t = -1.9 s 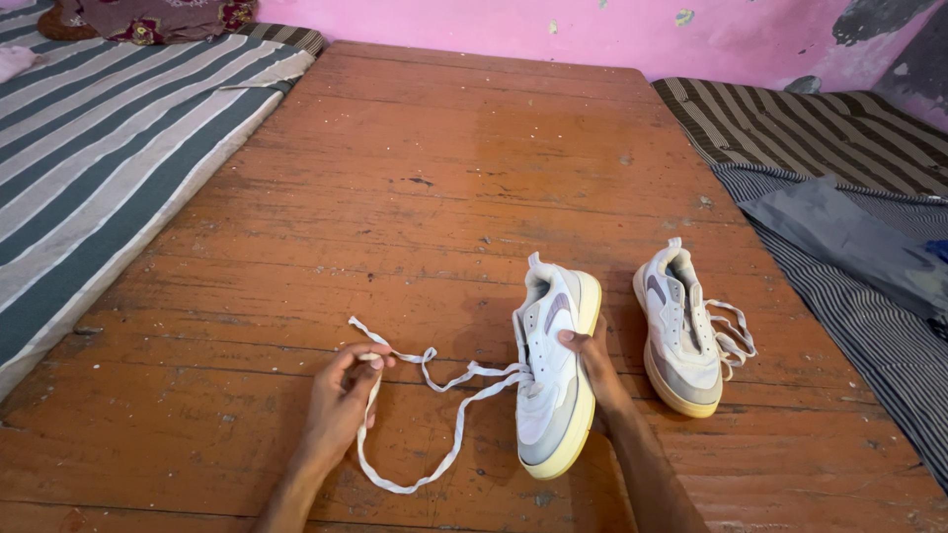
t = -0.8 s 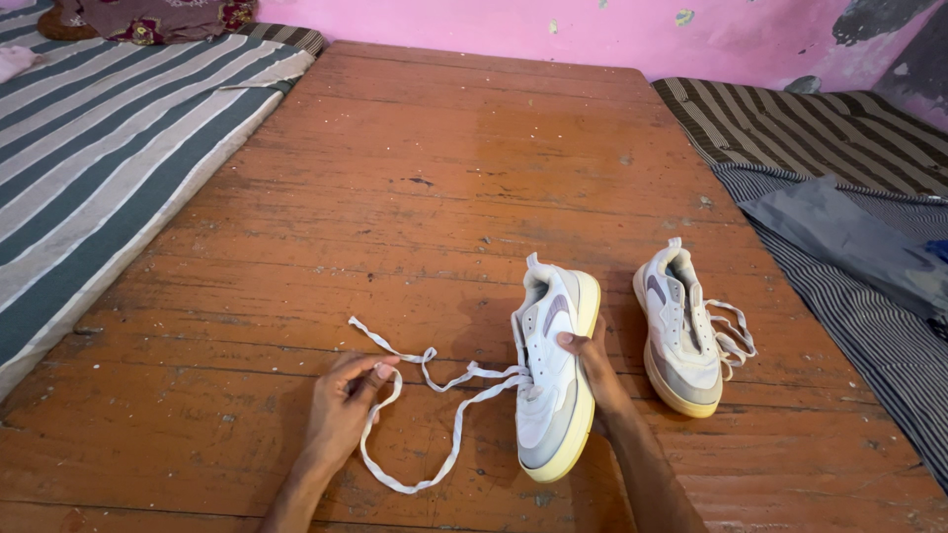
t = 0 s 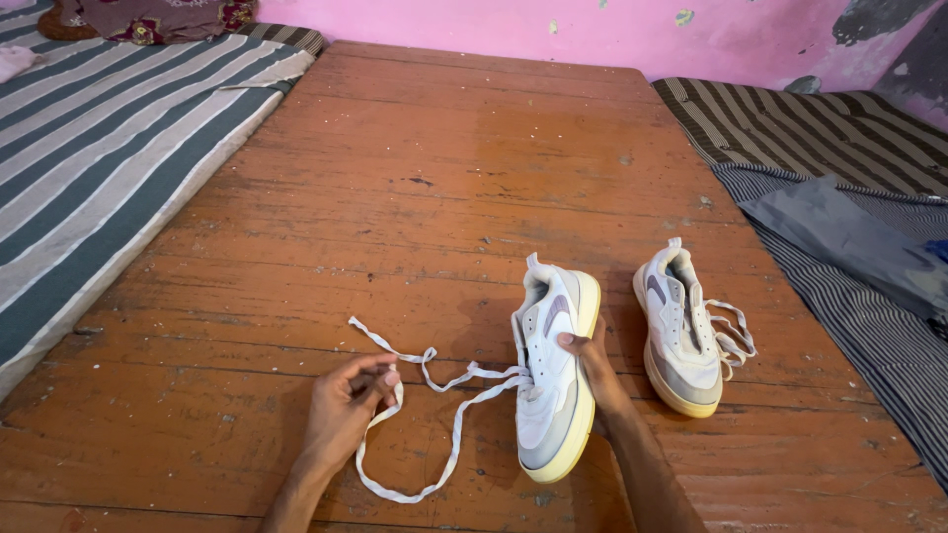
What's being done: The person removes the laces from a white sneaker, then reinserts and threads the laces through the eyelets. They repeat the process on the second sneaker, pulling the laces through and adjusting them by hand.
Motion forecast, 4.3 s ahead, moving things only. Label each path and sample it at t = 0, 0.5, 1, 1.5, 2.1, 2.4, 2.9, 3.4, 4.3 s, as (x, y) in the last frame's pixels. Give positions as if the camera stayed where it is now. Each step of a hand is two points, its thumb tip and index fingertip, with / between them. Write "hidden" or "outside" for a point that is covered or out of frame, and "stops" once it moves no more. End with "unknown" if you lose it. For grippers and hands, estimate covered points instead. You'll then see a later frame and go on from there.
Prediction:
white shoelace: (458, 426) (459, 428) (482, 422) (450, 379) (597, 280) (621, 361) (526, 372) (569, 328) (559, 343)
left hand: (393, 381)/(394, 358) (396, 374)/(399, 371) (392, 377)/(399, 367) (370, 260)/(389, 258) (528, 159)/(551, 155) (562, 315)/(579, 280) (532, 343)/(532, 324) (530, 345)/(526, 328) (544, 377)/(528, 324)
right hand: (564, 337)/(575, 308) (568, 341)/(558, 318) (583, 336)/(567, 317) (535, 381)/(523, 339) (565, 320)/(546, 300) (672, 283)/(685, 269) (551, 381)/(545, 360) (615, 336)/(604, 299) (550, 381)/(559, 365)

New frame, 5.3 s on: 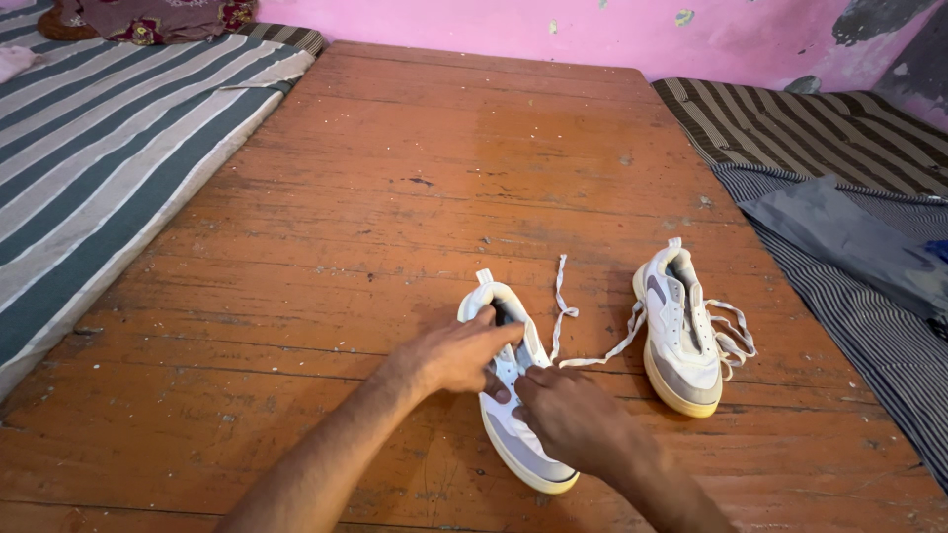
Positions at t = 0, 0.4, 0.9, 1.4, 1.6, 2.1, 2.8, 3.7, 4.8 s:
white sneaker: (512, 385) (517, 392) (515, 389) (513, 376) (511, 376) (503, 353) (498, 345) stops
white shoelace: (563, 361) (560, 355) (565, 357) (553, 360) (552, 357) (552, 362) (546, 352) (560, 362) (574, 372)
left hand: (500, 406)/(517, 346) (492, 404)/(500, 349) (490, 400)/(499, 351) (500, 386)/(503, 340) (498, 390)/(503, 337) (488, 364)/(489, 313) (491, 350)/(482, 302) stops
right hand: (518, 414)/(533, 400) (525, 420)/(536, 427) (508, 421)/(529, 421) (508, 409)/(538, 402) (515, 400)/(522, 406) (571, 438)/(570, 439) (522, 414)/(536, 426) (505, 423)/(509, 424) (490, 394)/(516, 401)

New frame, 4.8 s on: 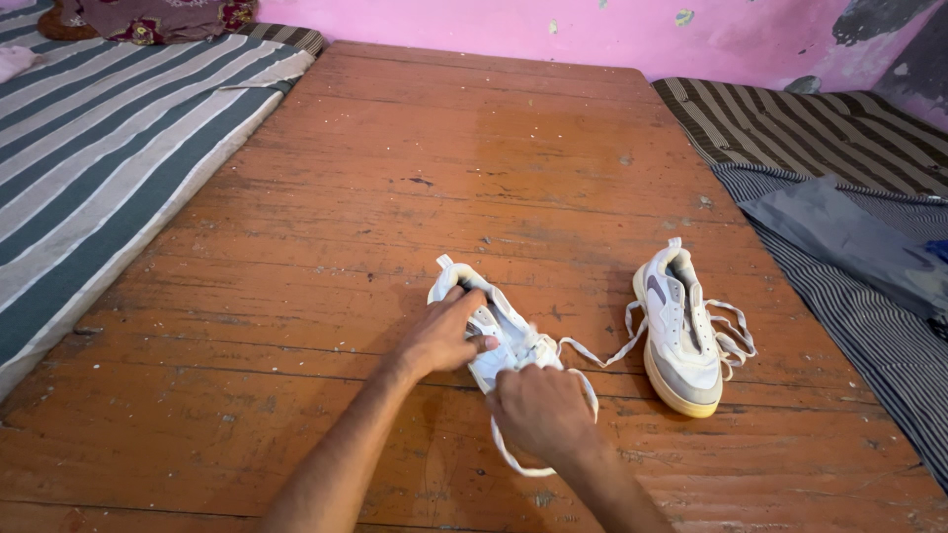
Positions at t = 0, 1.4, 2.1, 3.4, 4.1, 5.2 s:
white shoelace: (575, 373) (493, 436) (545, 355) (579, 327) (485, 363) (533, 314)
left hand: (495, 347)/(484, 303) (489, 311)/(487, 307) (508, 403)/(488, 380) (508, 365)/(500, 326) (322, 345)/(302, 314) (469, 325)/(480, 297)
right hand: (491, 395)/(517, 402) (530, 383)/(512, 370) (564, 345)/(576, 363) (667, 282)/(683, 239) (627, 303)/(624, 282) (568, 338)/(548, 291)

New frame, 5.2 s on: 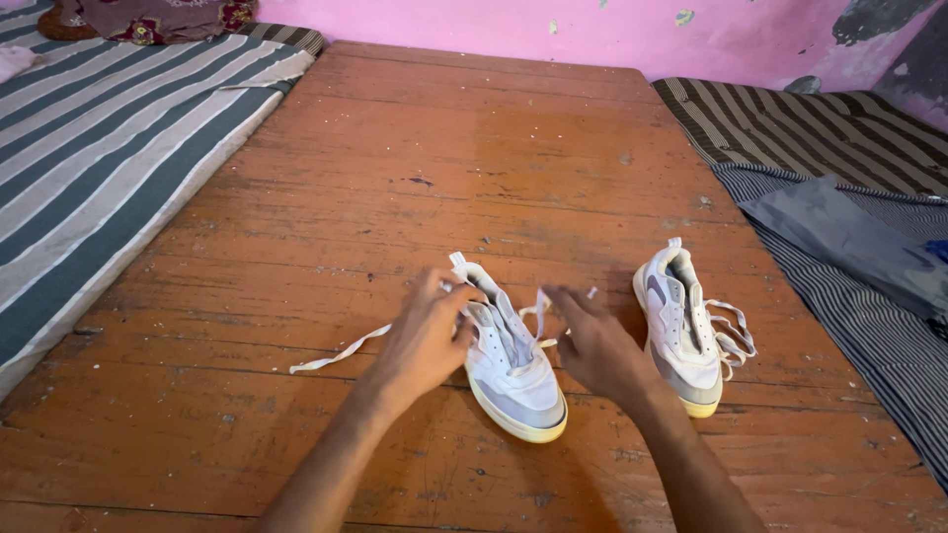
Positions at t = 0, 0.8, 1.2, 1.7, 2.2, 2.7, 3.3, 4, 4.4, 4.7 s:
white sneaker: (504, 352) (506, 355) (507, 366) (509, 344) (517, 365) (510, 345) (517, 359) (509, 344) (505, 348) (496, 330)
white shoelace: (533, 312) (531, 321) (535, 348) (530, 342) (537, 343) (538, 363) (540, 339) (549, 359) (532, 332) (546, 361)
left hand: (469, 323)/(479, 296) (497, 364)/(509, 332) (500, 374)/(500, 345) (501, 342)/(498, 320) (513, 366)/(510, 339) (490, 340)/(486, 318) (518, 351)/(512, 329) (499, 341)/(492, 322) (501, 345)/(494, 324) (485, 325)/(478, 306)
right hand: (567, 336)/(548, 289) (514, 383)/(526, 385) (543, 395)/(554, 402) (538, 370)/(541, 381) (533, 382)/(548, 378) (579, 390)/(582, 411) (527, 372)/(542, 372) (582, 378)/(585, 399) (511, 370)/(531, 381) (589, 422)/(609, 440)

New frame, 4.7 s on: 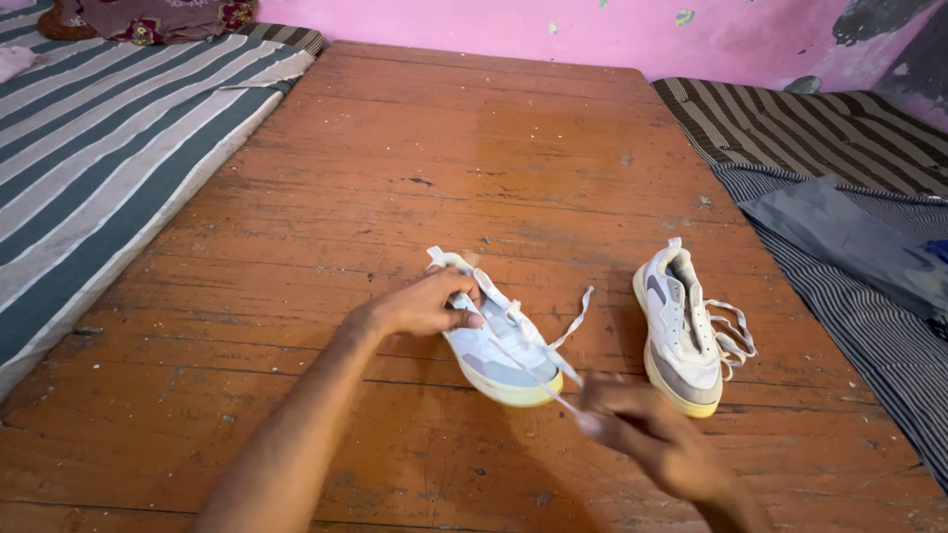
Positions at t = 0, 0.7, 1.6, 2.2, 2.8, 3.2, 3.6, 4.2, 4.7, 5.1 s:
white sneaker: (495, 332) (493, 339) (498, 341) (489, 332) (482, 344) (482, 344) (481, 343) (480, 343) (483, 345) (481, 354)
white shoelace: (545, 363) (531, 332) (567, 436) (515, 413) (517, 453) (517, 301) (349, 250) (408, 359) (521, 453) (544, 444)
left hand: (483, 327)/(477, 308) (495, 339)/(488, 320) (497, 345)/(491, 327) (489, 333)/(482, 319) (504, 343)/(485, 321) (479, 294)/(484, 283) (256, 141)/(260, 124) (355, 296)/(316, 250) (496, 357)/(483, 330) (477, 398)/(463, 342)
right hand: (587, 424)/(608, 442) (509, 375)/(521, 385) (552, 393)/(569, 406) (508, 453)/(491, 445) (521, 376)/(536, 380) (520, 385)/(534, 378) (523, 382)/(536, 376) (524, 375)/(537, 378) (529, 357)/(535, 358) (556, 365)/(551, 377)

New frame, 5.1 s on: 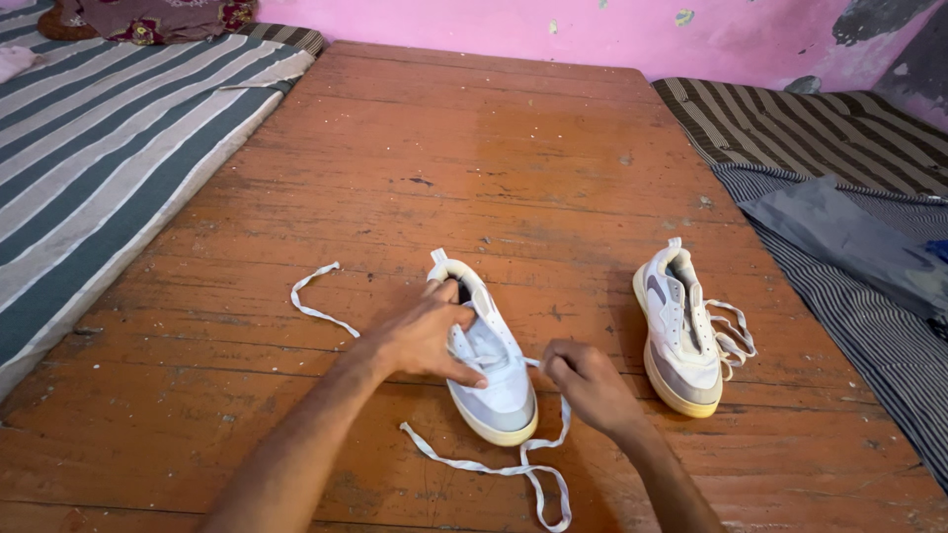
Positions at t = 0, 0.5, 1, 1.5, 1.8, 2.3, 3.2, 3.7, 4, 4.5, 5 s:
white sneaker: (481, 352) (479, 350) (480, 351) (478, 356) (477, 355) (476, 356) (471, 362) stops
white shoelace: (544, 443) (614, 451) (592, 467) (592, 466) (611, 436) (610, 418) (606, 432) (612, 424) (629, 414) (617, 429) (601, 429)
left hand: (477, 396)/(463, 341) (475, 392)/(465, 333) (496, 346)/(479, 329) (497, 346)/(471, 334) (494, 342)/(465, 333) (496, 348)/(472, 338) (490, 348)/(474, 341) (491, 350)/(467, 341) (494, 353)/(478, 345) (489, 356)/(468, 342) (549, 380)/(544, 323)
right hand: (556, 364)/(551, 376) (648, 382)/(651, 400) (518, 369)/(526, 362) (544, 371)/(541, 384) (670, 362)/(672, 387) (629, 361)/(634, 339) (615, 385)/(622, 411) (664, 340)/(651, 356) (522, 381)/(528, 358) (674, 358)/(667, 359) (614, 377)/(613, 368)

